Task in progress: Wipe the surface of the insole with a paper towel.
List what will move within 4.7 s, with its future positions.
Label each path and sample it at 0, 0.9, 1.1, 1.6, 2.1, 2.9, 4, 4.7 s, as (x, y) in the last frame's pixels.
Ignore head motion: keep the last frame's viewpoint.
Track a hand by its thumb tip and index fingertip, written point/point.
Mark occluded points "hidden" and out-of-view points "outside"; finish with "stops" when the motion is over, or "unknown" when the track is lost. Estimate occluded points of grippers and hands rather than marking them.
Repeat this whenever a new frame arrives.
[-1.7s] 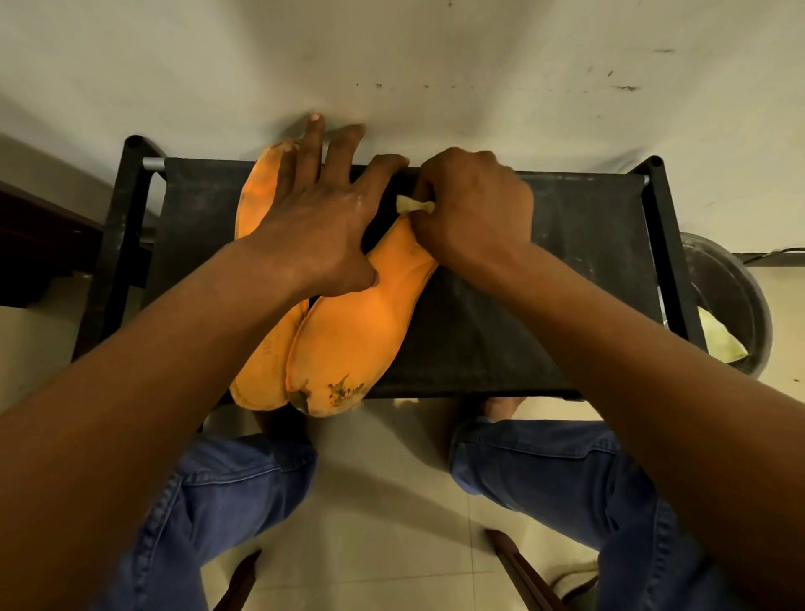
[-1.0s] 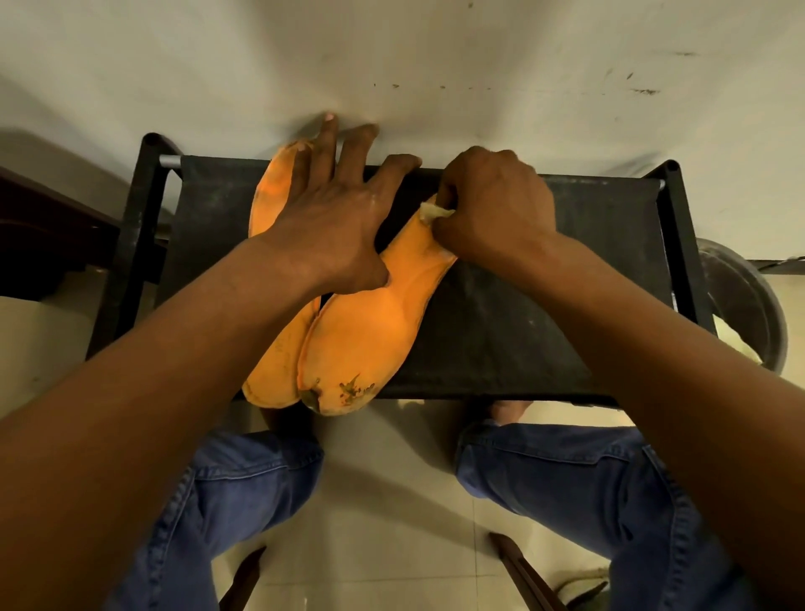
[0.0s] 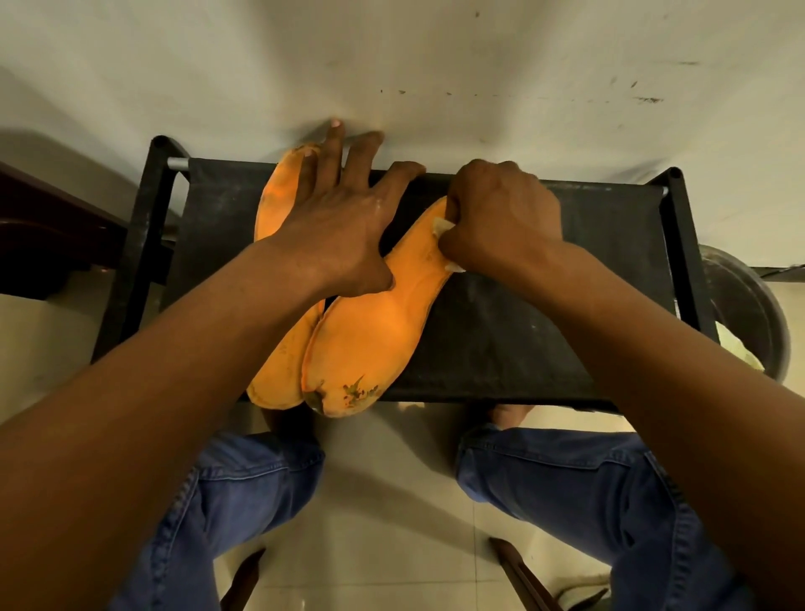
crumpled white paper towel: (444, 236) (434, 249) (450, 226) (435, 237) (409, 268) (442, 238) (430, 256) (431, 252)
right hand: (450, 233)/(454, 204) (437, 242)/(440, 213) (460, 221)/(462, 193) (445, 234)/(444, 213) (407, 263)/(414, 240) (449, 229)/(451, 198) (436, 246)/(439, 224) (439, 241)/(440, 219)

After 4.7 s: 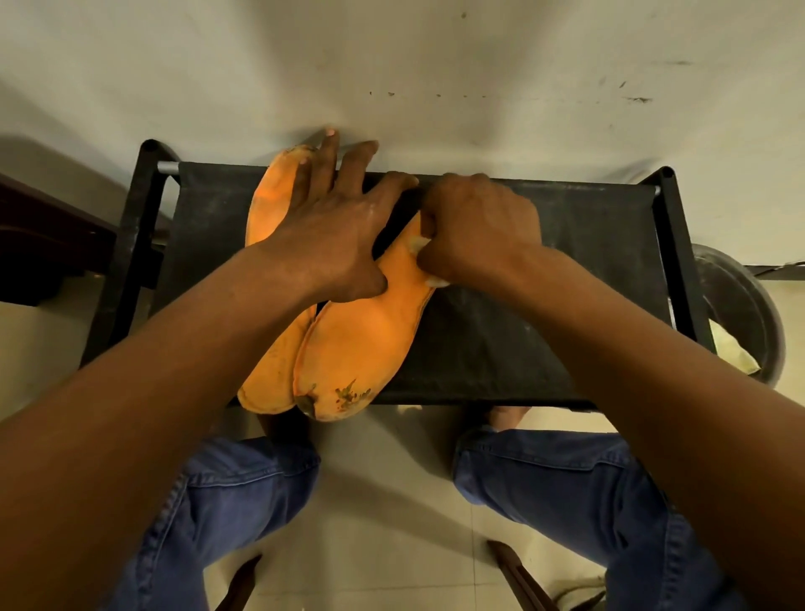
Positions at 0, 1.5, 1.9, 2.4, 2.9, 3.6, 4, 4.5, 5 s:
orange insole with tan underside: (386, 304) (390, 301) (387, 302) (385, 303) (382, 305) (390, 303) (394, 302) (416, 195) (396, 255)
crumpled white paper towel: (423, 254) (463, 213) (414, 236) (416, 292) (408, 312) (464, 179) (474, 165) (520, 118) (501, 164)
left hand: (378, 279)/(408, 170) (374, 276)/(427, 196) (373, 276)/(401, 197) (377, 277)/(408, 196) (376, 277)/(407, 196) (436, 298)/(400, 220) (433, 281)/(389, 239) (441, 194)/(439, 177) (455, 287)/(455, 259)
right hand: (431, 243)/(431, 220) (472, 206)/(473, 187) (419, 229)/(422, 213) (408, 273)/(416, 242) (396, 297)/(402, 266) (454, 175)/(467, 177) (463, 162)/(478, 166) (512, 128)/(516, 123) (488, 165)/(487, 158)

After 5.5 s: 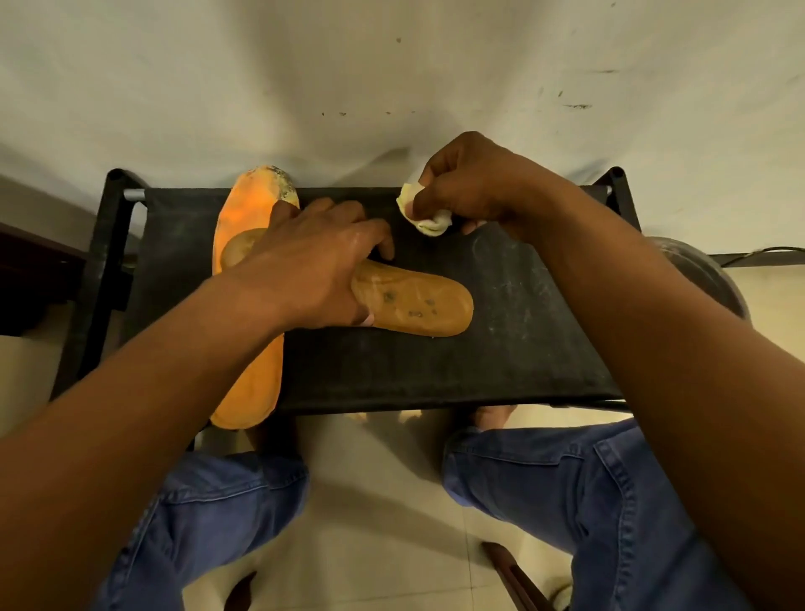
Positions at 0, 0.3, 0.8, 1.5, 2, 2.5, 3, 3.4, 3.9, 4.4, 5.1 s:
orange insole with tan underside: (355, 290) (344, 303) (361, 272) (358, 277) (378, 252) stops
crumpled white paper towel: (424, 209) (420, 185) (421, 147) (345, 292) (349, 277) (332, 295) (336, 271) (337, 269) (335, 271) (336, 266) (330, 305)
left hand: (377, 320)/(391, 251) (368, 260)/(373, 263) (363, 217)/(371, 221) (315, 291)/(324, 176) (285, 303)/(302, 164) (291, 307)/(299, 169) stops
right hand: (408, 210)/(416, 204) (408, 183)/(422, 182) (405, 139)/(421, 144) (341, 284)/(343, 267) (345, 266)/(350, 241) (316, 293)/(333, 268) (317, 263)/(338, 254) (330, 264)/(342, 248) (325, 261)/(336, 243) (329, 258)/(339, 244) (314, 301)/(327, 270)

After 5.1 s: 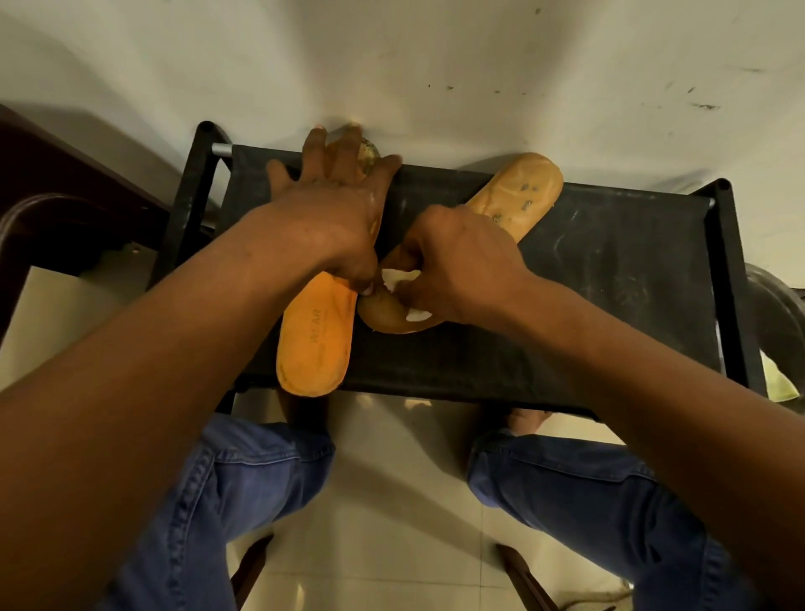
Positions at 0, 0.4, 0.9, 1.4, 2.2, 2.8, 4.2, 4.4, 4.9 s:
crumpled white paper towel: (404, 286) (420, 276) (426, 293) (424, 309) (414, 297) (398, 288) (392, 301) (419, 262) (429, 257)
left hand: (366, 284)/(393, 147) (369, 283)/(393, 145) (367, 279)/(394, 144) (367, 279)/(394, 144) (379, 274)/(395, 146) stops
right hand: (390, 281)/(404, 250) (407, 273)/(424, 247) (415, 294)/(439, 267) (413, 305)/(437, 276) (404, 295)/(422, 269) (382, 277)/(401, 253) (374, 292)/(395, 267) (413, 249)/(428, 229) (423, 245)/(435, 220)

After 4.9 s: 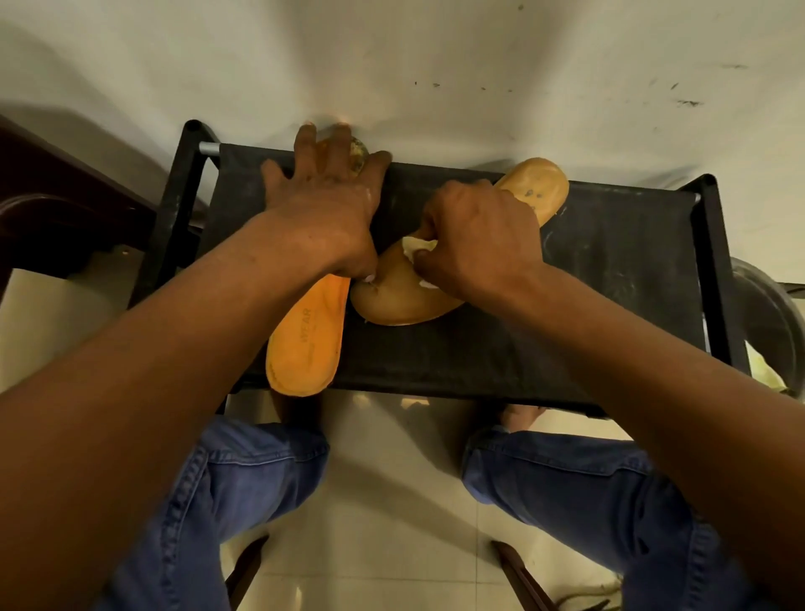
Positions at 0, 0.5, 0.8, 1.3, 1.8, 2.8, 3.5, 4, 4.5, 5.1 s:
crumpled white paper towel: (419, 254) (426, 243) (390, 275) (411, 257) (448, 227) (443, 287) (456, 256) (459, 262) (464, 256) (467, 236)
left hand: (366, 271)/(383, 144) (369, 269)/(383, 142) (365, 270)/(383, 142) (369, 269)/(383, 142) (375, 275)/(408, 160) (416, 313)/(418, 218) (412, 319)/(418, 220) (415, 321)/(418, 223) (415, 321)/(419, 225) (412, 322)/(412, 217)
right hand: (412, 243)/(424, 217) (422, 231)/(434, 214) (378, 266)/(409, 251) (405, 249)/(418, 227) (438, 218)/(458, 206) (435, 281)/(444, 277) (452, 247)/(464, 241) (458, 256)/(467, 242) (467, 252)/(471, 230) (469, 229)/(473, 216)

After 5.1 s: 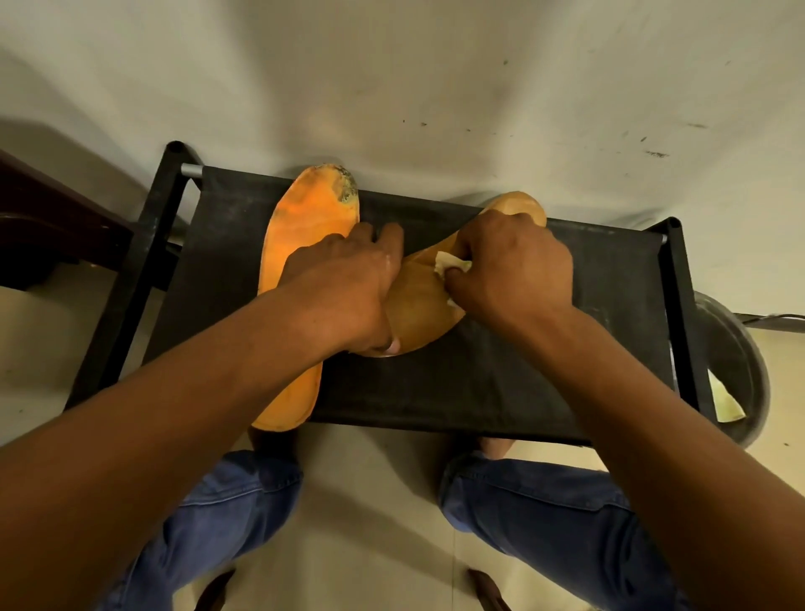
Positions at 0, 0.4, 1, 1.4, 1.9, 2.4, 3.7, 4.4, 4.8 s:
crumpled white paper towel: (450, 268) (459, 237) (413, 253) (431, 244) (417, 261) (473, 235) (425, 289) (442, 282) (427, 291)
left hand: (395, 353)/(397, 248) (396, 349)/(394, 259) (397, 346)/(374, 248) (398, 347)/(375, 249) (398, 347)/(378, 255) (407, 343)/(410, 247) (438, 337)/(421, 245) (443, 335)/(422, 247) (440, 336)/(423, 240)
right hand: (452, 262)/(456, 249) (450, 227)/(459, 232) (410, 244)/(416, 243) (431, 237)/(437, 231) (415, 252)/(420, 248) (466, 235)/(473, 230) (424, 277)/(436, 269) (450, 274)/(459, 260) (425, 281)/(440, 275)

